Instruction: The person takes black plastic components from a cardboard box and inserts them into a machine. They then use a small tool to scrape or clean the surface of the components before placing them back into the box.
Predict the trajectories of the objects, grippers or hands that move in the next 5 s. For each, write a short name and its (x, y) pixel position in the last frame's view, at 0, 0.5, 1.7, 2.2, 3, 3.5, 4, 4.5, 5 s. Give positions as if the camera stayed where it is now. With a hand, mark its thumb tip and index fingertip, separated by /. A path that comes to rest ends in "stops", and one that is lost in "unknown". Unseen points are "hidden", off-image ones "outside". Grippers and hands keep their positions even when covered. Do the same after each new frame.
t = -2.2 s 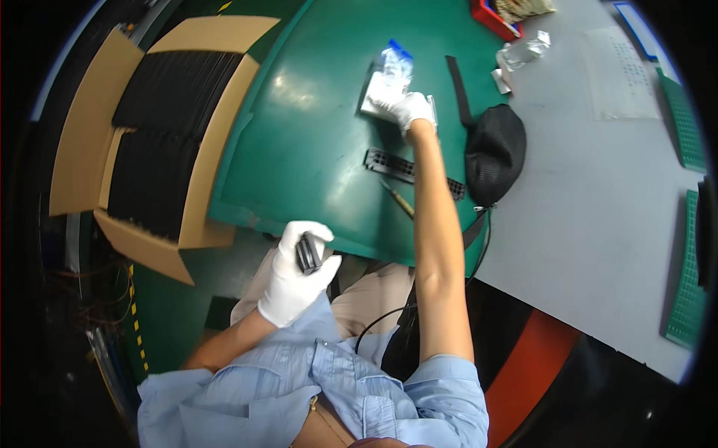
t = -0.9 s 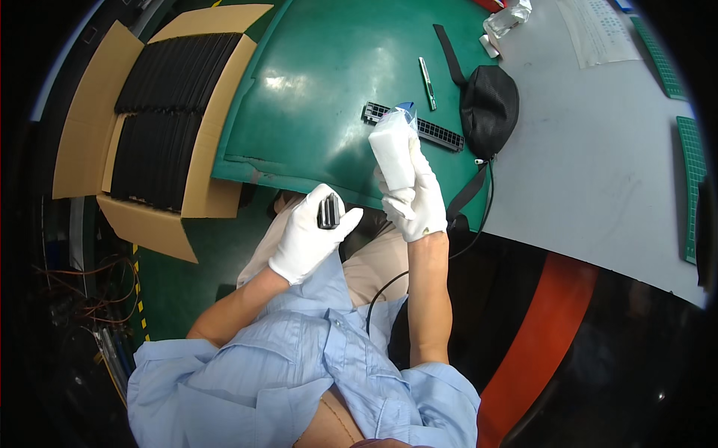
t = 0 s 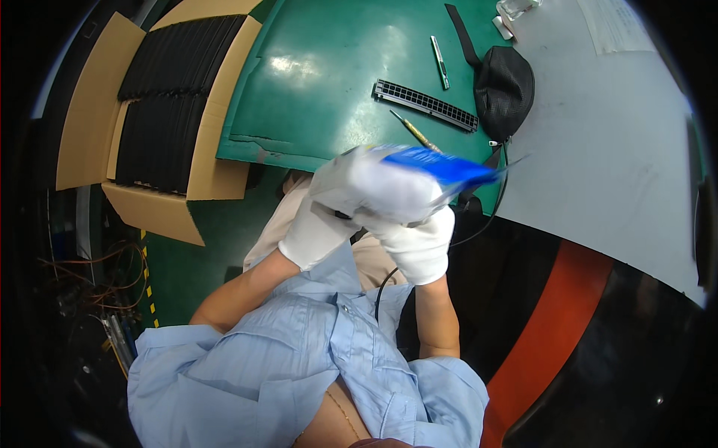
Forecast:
white sponge in blue and clear wrapper: (404, 181) (434, 153) (430, 152) (444, 180) (420, 180) (428, 170) (425, 179) (454, 143) (447, 160)
long black plastic grille: (342, 214) (355, 202) (352, 199) (356, 199) (361, 213) (362, 207) (357, 213) (352, 210) (364, 292)
left hand: (364, 207)/(362, 177) (383, 204)/(365, 195) (379, 203)/(357, 197) (380, 207)/(360, 195) (378, 217)/(377, 196) (382, 211)/(376, 195) (380, 205)/(376, 190) (381, 218)/(361, 210) (409, 329)/(403, 321)
right hand: (358, 218)/(382, 180) (400, 173)/(413, 157) (446, 159)/(420, 151) (422, 202)/(433, 182) (376, 203)/(404, 173) (382, 198)/(412, 164) (380, 214)/(403, 179) (417, 162)/(435, 153) (452, 177)/(435, 170)

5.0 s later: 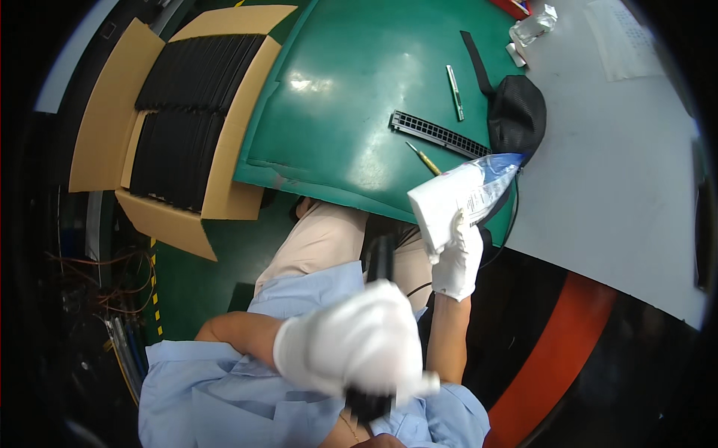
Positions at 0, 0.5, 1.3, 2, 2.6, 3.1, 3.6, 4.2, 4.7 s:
white sponge in blue and clear wrapper: (460, 198) (424, 204) (402, 177) (391, 174) (422, 69) stops
long black plastic grille: (376, 325) (352, 236) (338, 212) (331, 202) (328, 206) (330, 204) (338, 211) (341, 237) (312, 235)
slim silver-green utility knife: (455, 93) (455, 93) (455, 93) (455, 93) (455, 93) (460, 71) (420, 66) (418, 79) (418, 79)
yellow-handled scraper tool: (430, 165) (430, 165) (430, 165) (430, 165) (430, 165) (430, 165) (430, 165) (430, 183) (404, 292)
left hand: (416, 360)/(412, 354) (390, 246)/(372, 237) (379, 221)/(361, 211) (367, 204)/(353, 203) (362, 208)/(351, 206) (365, 205)/(353, 204) (374, 214)/(362, 213) (377, 250)/(364, 234) (372, 271)/(374, 259)
right hand: (463, 210)/(447, 202) (446, 207)/(417, 207) (426, 174)/(399, 180) (416, 172)/(388, 181) (424, 76)/(439, 96) (457, 90)/(470, 88) (434, 83)/(436, 75) (427, 194)/(431, 184) (370, 282)/(377, 272)

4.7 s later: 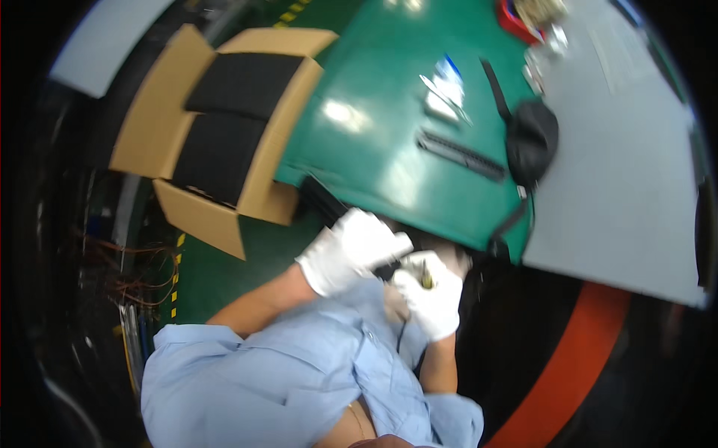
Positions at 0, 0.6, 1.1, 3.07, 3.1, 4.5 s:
long black plastic grille: (348, 225) (383, 197) (364, 207) (355, 276) (356, 277) (371, 248)
yellow-handled scraper tool: (426, 278) (422, 270) hidden (360, 304) (362, 302) (395, 269)
left hand: (398, 264)/(401, 252) (372, 194)/(368, 182) (377, 179)/(386, 197) (347, 241)/(358, 278) (347, 245)/(357, 282) (358, 197)/(387, 229)
right hand: (395, 275)/(402, 267) (402, 251)/(411, 253) (362, 279)/(376, 265) (368, 312)/(370, 305) (370, 311)/(372, 304) (367, 264)/(391, 226)

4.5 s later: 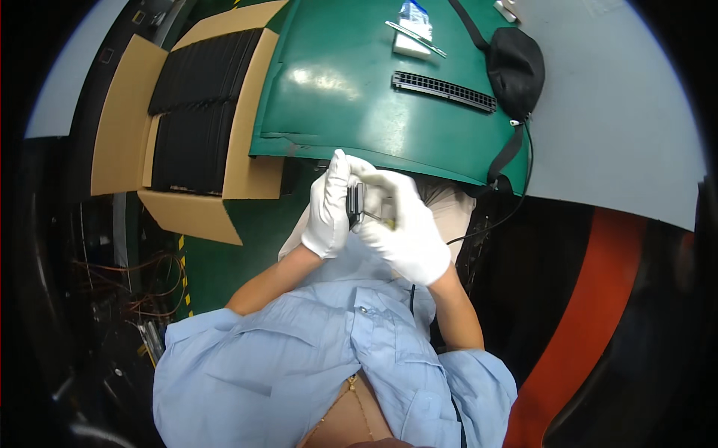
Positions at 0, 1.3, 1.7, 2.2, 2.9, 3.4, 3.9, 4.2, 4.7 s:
long black plastic grille: (356, 204) (356, 226) (345, 154) (342, 177) (342, 177) (351, 217) (362, 228) (363, 206) (359, 214)
yellow-handled scraper tool: (384, 222) (416, 242) (388, 225) (354, 204) (352, 251) (370, 213) (410, 150) (396, 169) (374, 203)
left hand: (328, 153)/(370, 180) (418, 250)/(408, 173) (304, 119)/(278, 101) (352, 131)/(366, 151) (342, 131)/(357, 161) (336, 177)/(349, 222) (345, 201)/(367, 228) (348, 189)/(361, 190) (341, 163)/(361, 218)
right hand: (353, 223)/(372, 176) (379, 241)/(399, 243) (371, 220)/(379, 201) (361, 207)/(366, 205) (364, 257)/(356, 246) (385, 223)/(379, 215) (416, 159)/(417, 150) (383, 166)/(386, 145) (383, 204)/(385, 198)

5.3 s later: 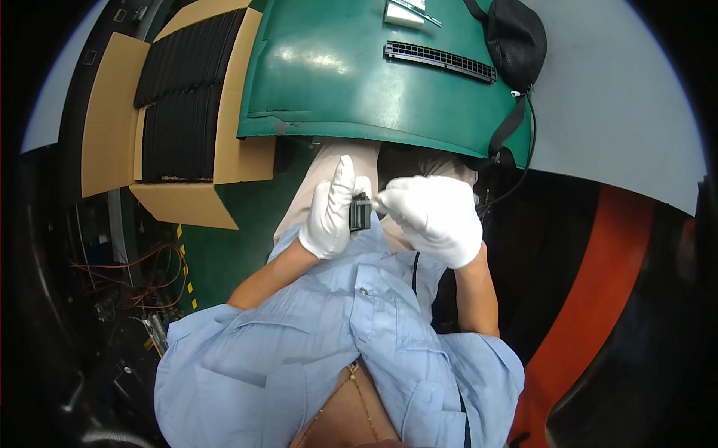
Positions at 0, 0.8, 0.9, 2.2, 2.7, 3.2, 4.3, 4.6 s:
long black plastic grille: (360, 213) (334, 126) (314, 81) (308, 53) stops
long black plastic grille: (441, 60) (441, 60) (441, 60) (336, 138) (316, 126) (333, 142) (343, 182) (349, 194)
yellow-handled scraper tool: (377, 203) (377, 162) (381, 163) (427, 180) (383, 185) (341, 190) (361, 177) (386, 148)
left hand: (336, 156)/(361, 216) (334, 98)/(337, 100) (319, 55)/(318, 57) (356, 150)/(392, 112) (324, 106)/(338, 101) (340, 116)/(356, 126) (323, 154)/(345, 194) (327, 171)/(349, 210)
right hand: (394, 210)/(387, 199) (354, 162)/(367, 170) (385, 108)/(392, 113) (374, 179)/(374, 173) (343, 207)/(359, 178) (360, 201)/(349, 188) (376, 188)/(372, 174) (393, 157)/(399, 146)

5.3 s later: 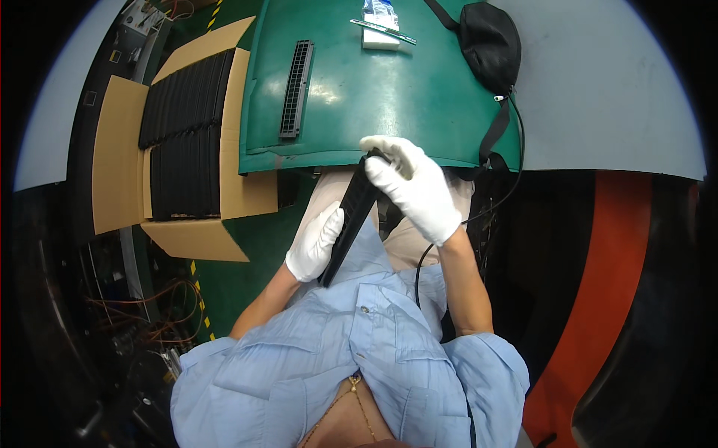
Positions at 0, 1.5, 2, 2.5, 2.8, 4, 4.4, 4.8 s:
long black plastic grille: (353, 218) (351, 238) (325, 154) (313, 169) (313, 169) (335, 217) (341, 208) (332, 209)
yellow-handled scraper tool: hidden (376, 202) (352, 199) (328, 197) (328, 235) (368, 142) (369, 175) (370, 204)
left hand: (335, 211)/(355, 208) (322, 197)/(369, 237) (264, 121)/(196, 102) (311, 132)/(332, 140) (311, 133)/(334, 143) (313, 187)/(330, 227) (330, 198)/(341, 199) (300, 163)/(337, 210)
right hand: (365, 167)/(367, 148) (388, 214)/(385, 203) (360, 206)/(365, 192) (340, 201)/(345, 191) (343, 243)/(338, 235) (382, 149)/(377, 141) (355, 156)/(354, 140) (358, 193)/(364, 177)

